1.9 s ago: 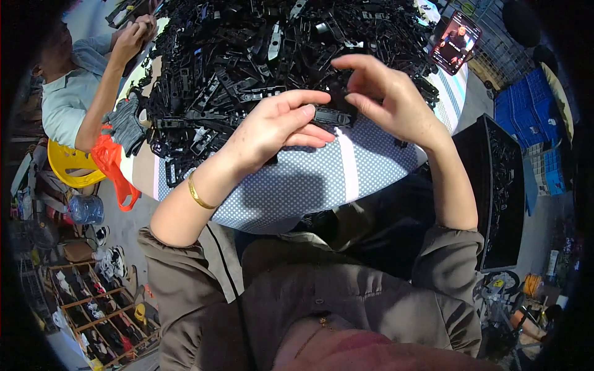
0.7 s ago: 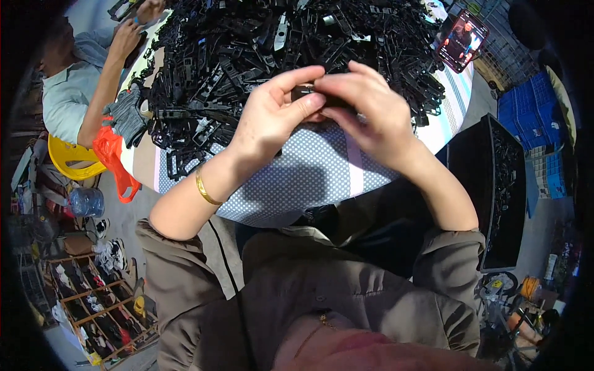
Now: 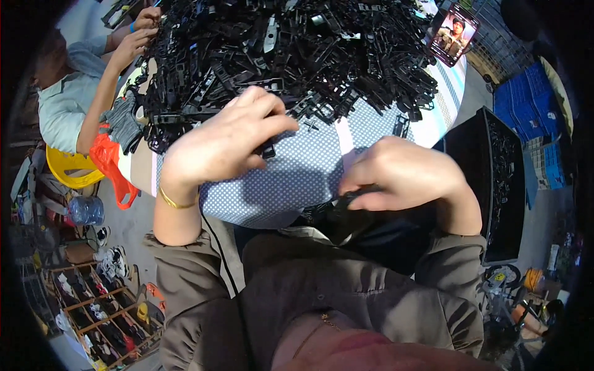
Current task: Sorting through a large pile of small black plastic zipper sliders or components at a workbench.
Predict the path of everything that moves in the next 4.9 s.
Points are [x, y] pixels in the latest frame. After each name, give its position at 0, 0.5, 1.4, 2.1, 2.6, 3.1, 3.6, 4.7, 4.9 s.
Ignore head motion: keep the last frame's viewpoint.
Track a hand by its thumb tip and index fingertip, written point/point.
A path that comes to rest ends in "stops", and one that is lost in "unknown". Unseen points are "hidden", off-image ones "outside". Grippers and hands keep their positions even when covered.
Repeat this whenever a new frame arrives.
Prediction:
black plastic clip body: hidden [276, 128] [267, 79] [327, 150] [316, 111] [314, 107] [314, 104] [350, 173] [345, 159]
small black plastic frame insert: [401, 126] [401, 126] [401, 126] [365, 117] [337, 111] [330, 103] hidden hidden hidden
left hand: [254, 163]/[292, 128] [281, 141]/[289, 121] [271, 88]/[277, 64] [321, 157]/[335, 146] [321, 120]/[327, 102] [315, 115]/[319, 96] [310, 106]/[324, 89] [348, 167]/[358, 163] [346, 153]/[354, 150]
right hand: [360, 205]/[350, 192] [164, 362]/[158, 330] [294, 341]/[237, 321] [391, 122]/[417, 127] [348, 121]/[340, 102] [345, 114]/[341, 100] [340, 127]/[328, 110] [309, 109]/[329, 93] [332, 88]/[332, 74]

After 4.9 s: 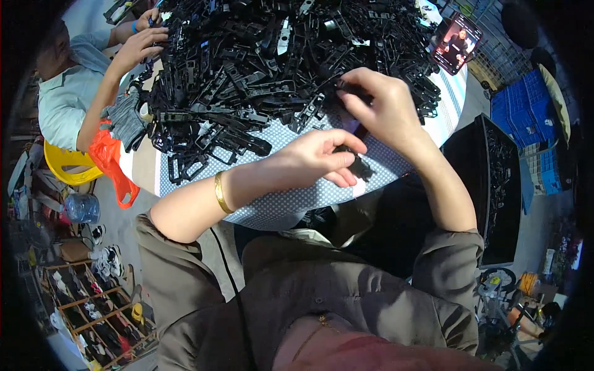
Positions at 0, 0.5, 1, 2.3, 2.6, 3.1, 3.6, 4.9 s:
black plastic clip body: [354, 163] [345, 124] [338, 124] hidden hidden hidden hidden hidden
black plastic clip cover: [347, 91] [361, 122] hidden hidden hidden hidden hidden hidden
black plastic clip body: hidden hidden hidden hidden [353, 123] [347, 146] [342, 123] [342, 113]
left hand: [355, 157]/[362, 155] [328, 121]/[340, 114] [328, 124]/[336, 109] [346, 171]/[361, 151] [343, 126]/[348, 115] [337, 138]/[347, 140] [329, 120]/[340, 116] [322, 110]/[330, 96]
right hand: [344, 94]/[345, 80] [364, 134]/[363, 112] [356, 148]/[351, 125] [375, 123]/[374, 81] [373, 115]/[364, 84] [368, 102]/[368, 82] [349, 150]/[349, 130] [357, 117]/[361, 116]

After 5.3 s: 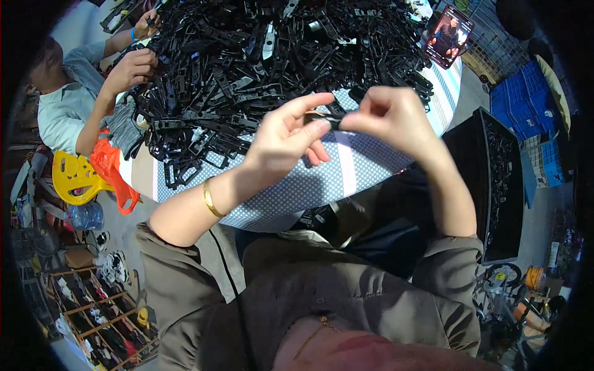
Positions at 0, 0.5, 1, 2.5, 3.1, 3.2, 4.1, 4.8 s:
black plastic clip body: [325, 121] [341, 142] [344, 144] [338, 138] [340, 135] [339, 135] [326, 105] [316, 105]
tangled bunch of black plastic parts: hidden outside [239, 6] [311, 10] hidden hidden hidden hidden
black plastic clip cover: hidden hidden hidden hidden hidden [317, 10] [343, 95] hidden
left hand: [324, 126]/[328, 104] [338, 145]/[343, 122] [341, 146]/[345, 126] [336, 131]/[343, 126] [330, 126]/[340, 121] [330, 128]/[340, 123] [305, 99]/[320, 92] [310, 107]/[313, 85]
right hand: [349, 109]/[372, 112] [324, 2]/outside [265, 0]/outside [336, 6]/outside [349, 31]/[348, 14] [332, 21]/[331, 9] [340, 113]/[339, 83] [339, 117]/[337, 88]

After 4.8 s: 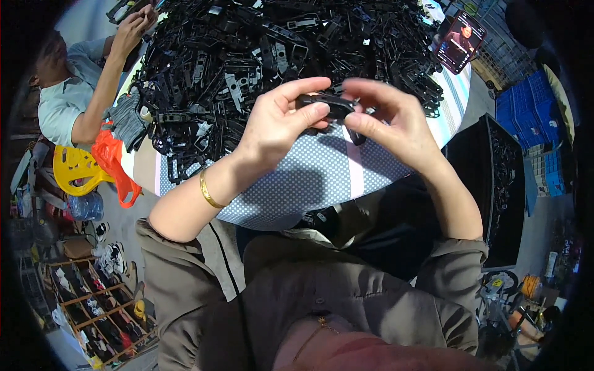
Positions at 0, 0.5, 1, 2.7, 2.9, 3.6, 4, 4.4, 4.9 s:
black plastic clip body: [327, 105] [349, 182] hidden hidden hidden hidden hidden hidden hidden
black plastic clip body: hidden hidden hidden [335, 114] [332, 113] [353, 145] [350, 133] [350, 163] [352, 162]
small black plastic frame insert: hidden hidden hidden hidden hidden hidden [346, 69] [353, 128] [353, 128]
left hand: [321, 106]/[324, 84] [354, 194]/[366, 170] [338, 155]/[340, 139] [325, 114]/[339, 101] [323, 112]/[338, 98] [345, 136]/[353, 121] [339, 123]/[350, 116] [353, 157]/[358, 155] [354, 159]/[361, 156]
right hand: [350, 118]/[349, 88] [380, 104]/[370, 112] [370, 111]/[361, 91] [358, 134]/[348, 114] [351, 131]/[345, 111] outside [367, 70]/[357, 58] [381, 91]/[368, 83] outside

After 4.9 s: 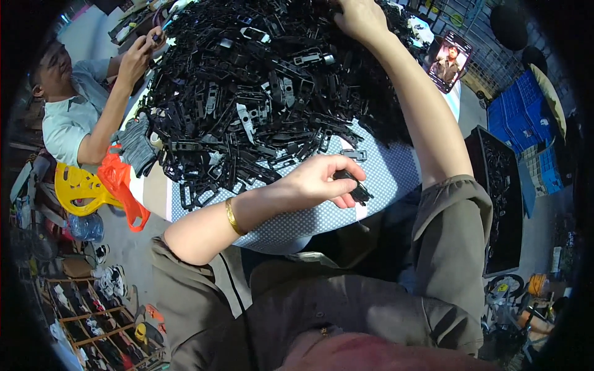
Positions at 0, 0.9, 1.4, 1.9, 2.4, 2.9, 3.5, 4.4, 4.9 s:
black plastic clip body: [353, 186] [341, 155] [328, 142] [331, 135] [333, 139] [331, 134] [352, 165] [359, 208] [359, 201]
left hand: [354, 184]/[360, 181] [331, 151]/[344, 144] [324, 140]/[332, 125] [316, 134]/[325, 123] [322, 141]/[327, 125] [327, 137]/[329, 116] [346, 164]/[349, 137] [354, 216]/[366, 201] [355, 217]/[368, 200]
right hand: [336, 15]/[337, 9] [357, 113]/[372, 107] [339, 141]/[347, 117] [355, 133]/[346, 114] [344, 133]/[343, 124] [335, 135]/[334, 115] [376, 67]/[353, 66] outside outside

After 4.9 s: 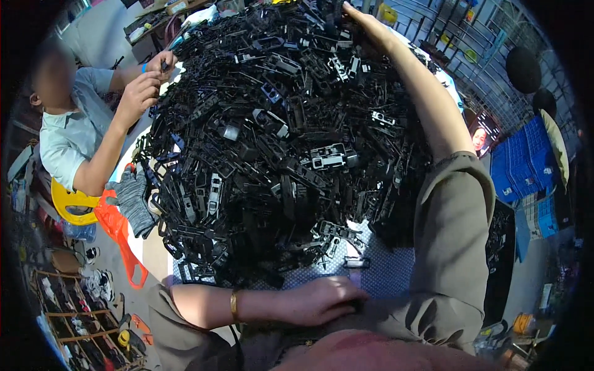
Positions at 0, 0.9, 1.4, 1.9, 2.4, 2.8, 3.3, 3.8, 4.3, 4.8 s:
black plastic clip body: hidden hidden hidden hidden hidden [351, 235] [348, 258] [349, 255] [356, 250] [351, 250]
left hand: [350, 311]/[365, 296] [353, 296]/[366, 281] [353, 298]/[363, 284] [336, 328]/[344, 325] [330, 241]/[334, 228] [337, 239]/[337, 231] [343, 249]/[354, 239] [337, 244]/[348, 233] [344, 253]/[351, 226] [342, 251]/[349, 231]
right hand: [341, 6]/[328, 19] [357, 126]/[355, 108] [385, 182]/[385, 157] [366, 253]/[373, 242] [359, 258]/[364, 248] [370, 255]/[369, 251] [367, 265]/[367, 250] [365, 264]/[367, 256] [372, 261]/[381, 229] [388, 265]/[380, 251]

